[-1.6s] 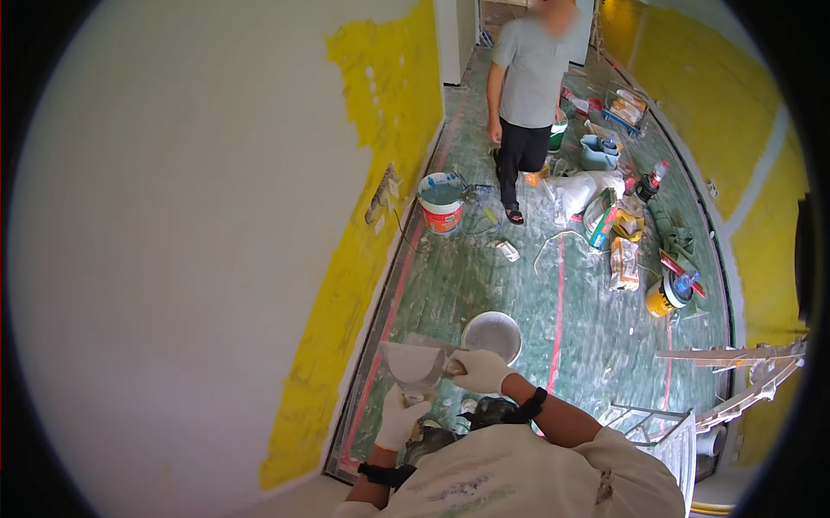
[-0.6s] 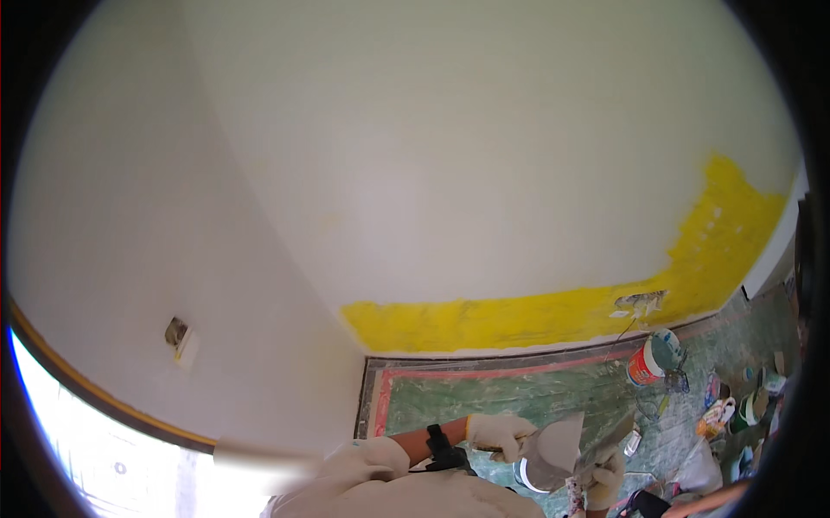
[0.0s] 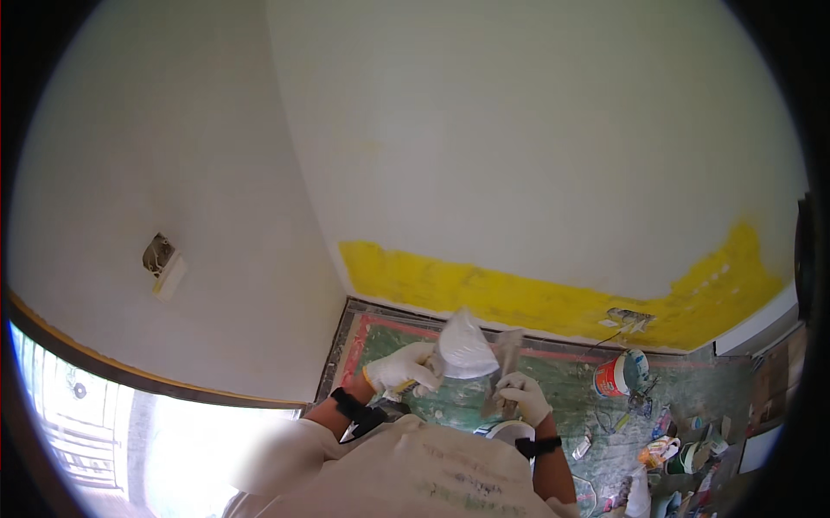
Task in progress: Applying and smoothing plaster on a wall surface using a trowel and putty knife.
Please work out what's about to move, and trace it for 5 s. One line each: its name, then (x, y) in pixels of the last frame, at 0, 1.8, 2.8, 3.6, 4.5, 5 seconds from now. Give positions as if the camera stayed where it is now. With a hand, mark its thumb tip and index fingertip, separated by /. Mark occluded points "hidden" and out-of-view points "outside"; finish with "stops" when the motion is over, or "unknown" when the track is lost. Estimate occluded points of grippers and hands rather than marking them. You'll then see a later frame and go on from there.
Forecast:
rectangular steel plastering trowel: (503, 373) outside (415, 231) (401, 261) (371, 213) (357, 120)
wide putty knife with yellow handle: (460, 352) (344, 293) (381, 200) (332, 294) (334, 340) (325, 322)
left hand: (438, 385)/(432, 382) (341, 322)/(344, 319) (371, 229)/(375, 217) (325, 311)/(327, 289) (336, 362)/(330, 361) (331, 336)/(332, 311)
right hand: (503, 393)/(503, 390) outside (420, 251)/(412, 233) (395, 274)/(388, 263) (366, 231)/(366, 228) (357, 145)/(362, 143)

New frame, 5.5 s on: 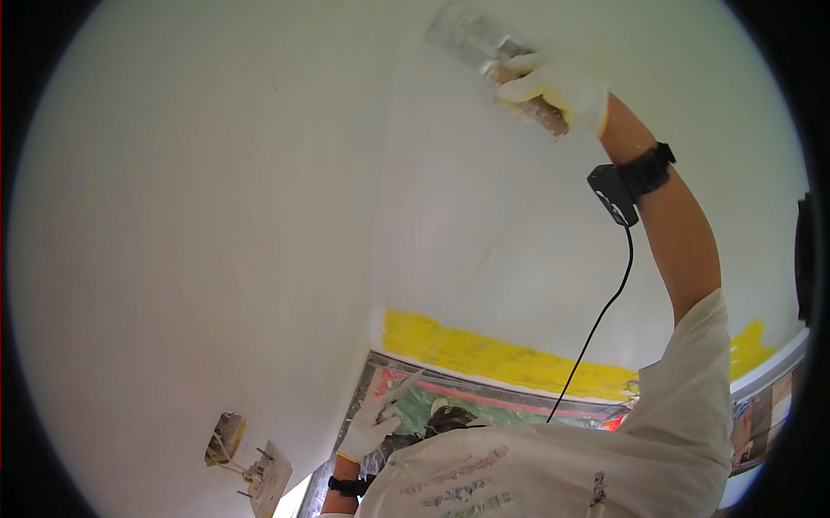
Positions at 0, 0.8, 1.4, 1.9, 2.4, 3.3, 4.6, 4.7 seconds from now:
rectangular steel plastering trowel: (493, 54) (513, 393) (532, 414) (541, 439) (541, 456) outside (441, 514) outside
wide putty knife with yellow handle: (402, 387) (446, 396) (472, 408) (538, 423) (551, 417) outside (457, 483) (438, 500)
left hand: (398, 418)/(398, 390) (430, 427)/(429, 425) (475, 449)/(477, 438) (533, 460)/(534, 446) (534, 452)/(540, 440) outside (448, 510)/(449, 502) outside/(439, 516)
right hand: (508, 100)/(510, 103) (531, 399)/(531, 410) (525, 436)/(528, 429) (535, 460)/(541, 442) outside unknown

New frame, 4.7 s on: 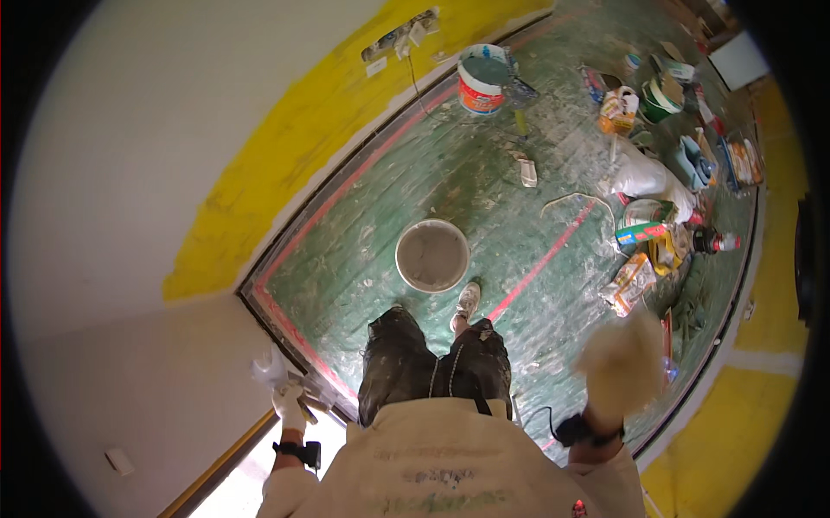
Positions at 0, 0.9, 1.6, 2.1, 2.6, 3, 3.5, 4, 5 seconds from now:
rectangular steel plastering trowel: (303, 392) (354, 368) (362, 355) (381, 328) (360, 297) (358, 281) (309, 258) (290, 215) (370, 145)
wide putty knife with yellow handle: (270, 369) (326, 357) (324, 354) (343, 326) (337, 297) (339, 279) (296, 257) (278, 226) (336, 171)
white plaster bucket: (432, 256) (439, 253) (437, 228) (471, 172) (475, 158) stops
left hand: (306, 383)/(299, 376) (345, 376)/(339, 373) (360, 350)/(354, 349) (375, 326)/(369, 325) (370, 303)/(363, 302) (365, 286)/(359, 289) (318, 262)/(311, 264) (302, 227)/(297, 226) (359, 184)/(354, 180)
right hand: (601, 327)/(592, 296) (478, 294)/(476, 298) (468, 229)/(465, 230) (498, 179)/(496, 182) (505, 244)/(508, 245) (458, 298)/(455, 298) (407, 234)/(412, 240) (424, 170)/(428, 164) (375, 143)/(374, 141)

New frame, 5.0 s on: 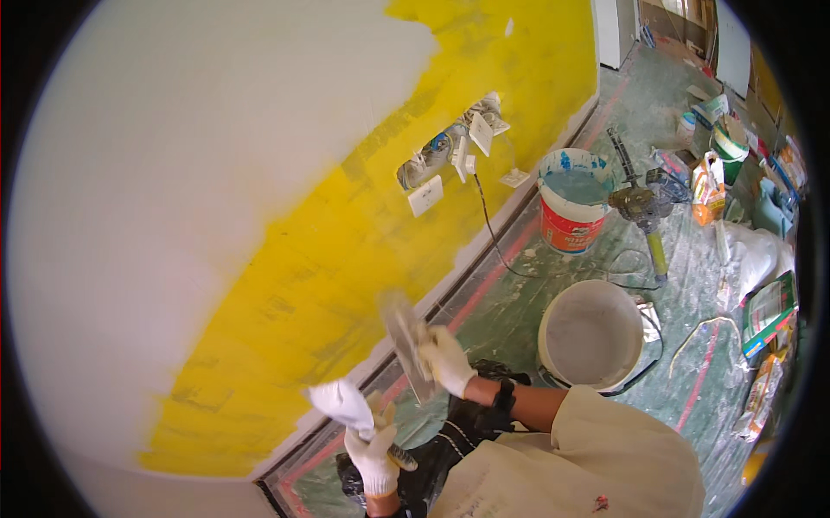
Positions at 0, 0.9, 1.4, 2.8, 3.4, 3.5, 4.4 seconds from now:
rectangular steel plastering trowel: (409, 344) (387, 188) (421, 341) (653, 381) (591, 341) (590, 345) (604, 333)
wide putty knife with yellow handle: (344, 407) (311, 455) (401, 373) (370, 398) (369, 389) (358, 408) (489, 377)
left hand: (389, 431)/(380, 422) (354, 463)/(340, 456) (412, 411)/(413, 392) (399, 421)/(393, 422) (395, 417)/(390, 411) (385, 432)/(380, 424) (479, 413)/(479, 395)
right hand: (416, 342)/(415, 337) (405, 173)/(408, 174) (470, 333)/(437, 330) (668, 381)/(663, 377) (593, 335)/(595, 332) (582, 327)/(584, 322) (629, 343)/(630, 336)

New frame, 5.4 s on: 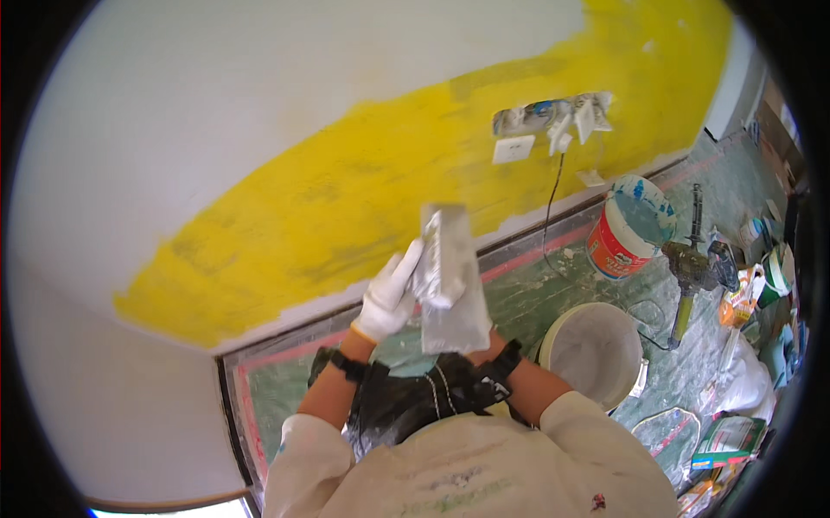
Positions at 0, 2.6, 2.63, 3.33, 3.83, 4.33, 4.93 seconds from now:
rectangular steel plastering trowel: (451, 278) (489, 279) (482, 282) (456, 298) (534, 120) (507, 109) (508, 89)
wide putty knife with yellow handle: (425, 269) (390, 275) (391, 271) (420, 264) (319, 325) (289, 355) (295, 351)
left hand: (411, 288)/(417, 241) (395, 317)/(402, 307) (397, 313)/(402, 301) (388, 293)/(408, 257) (338, 353)/(337, 350) (309, 381)/(305, 377) (314, 376)/(311, 373)
right hand: (449, 289)/(430, 276) (499, 300)/(491, 296) (496, 307)/(488, 301) (469, 299)/(454, 278) (531, 143)/(522, 128) (524, 134)/(512, 120) (529, 117)/(519, 105)

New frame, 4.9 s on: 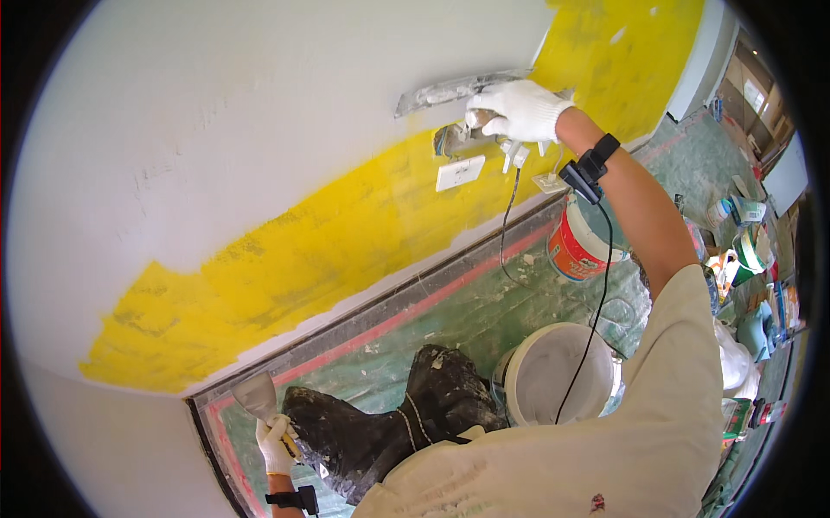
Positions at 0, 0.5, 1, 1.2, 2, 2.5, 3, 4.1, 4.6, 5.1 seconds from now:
rectangular steel plastering trowel: (463, 91) (516, 98) (507, 96) (513, 85) (420, 308) (550, 37) (193, 164) (416, 141) (400, 153) (413, 148)
wide putty knife with yellow handle: (258, 398) (251, 392) (249, 395) (250, 393) (293, 336) (227, 387) (227, 420) (245, 413) (244, 405) (249, 402)
left hand: (282, 420)/(278, 417) (275, 416)/(269, 414) (270, 419)/(266, 418) (276, 416)/(268, 407) (280, 382)/(313, 363) (232, 413)/(238, 392) (234, 448)/(248, 439) (251, 437)/(259, 421) (253, 428)/(262, 423) (255, 428)/(263, 411)
right hand: (490, 124)/(477, 109) (538, 130)/(525, 115) (533, 127)/(522, 118) (545, 112)/(537, 104) (449, 286)/(443, 274) (568, 47)/(566, 42) (225, 196)/(229, 183) (428, 165)/(439, 156) stops

